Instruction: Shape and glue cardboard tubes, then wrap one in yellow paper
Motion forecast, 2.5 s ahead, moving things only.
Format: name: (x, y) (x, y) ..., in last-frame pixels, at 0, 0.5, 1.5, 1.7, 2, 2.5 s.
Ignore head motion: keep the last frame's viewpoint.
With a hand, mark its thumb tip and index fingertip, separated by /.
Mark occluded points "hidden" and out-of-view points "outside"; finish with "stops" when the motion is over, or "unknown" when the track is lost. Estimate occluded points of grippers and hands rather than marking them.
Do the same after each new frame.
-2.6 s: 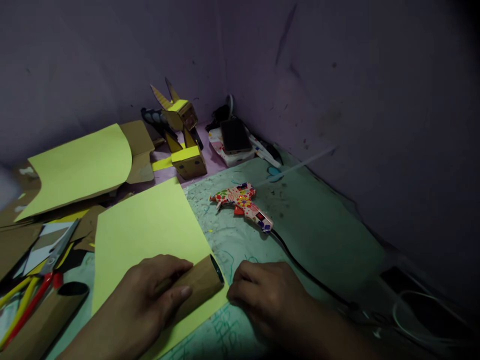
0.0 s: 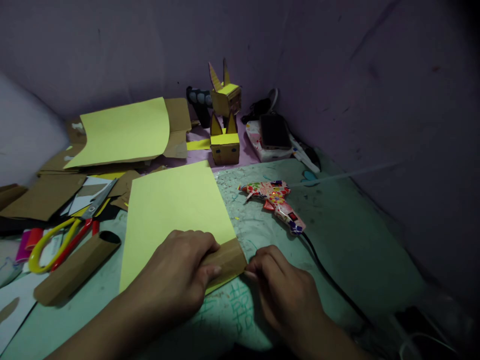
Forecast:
left hand: (214, 265)/(216, 263) (216, 264)/(217, 263) (166, 326)/(180, 331) (162, 329)/(181, 325) (165, 327)/(182, 314) (163, 308)/(178, 311)
right hand: (256, 269)/(249, 278) (257, 267)/(249, 265) (249, 267)/(251, 234) (247, 268)/(250, 235) (248, 270)/(249, 237) (250, 276)/(247, 249)

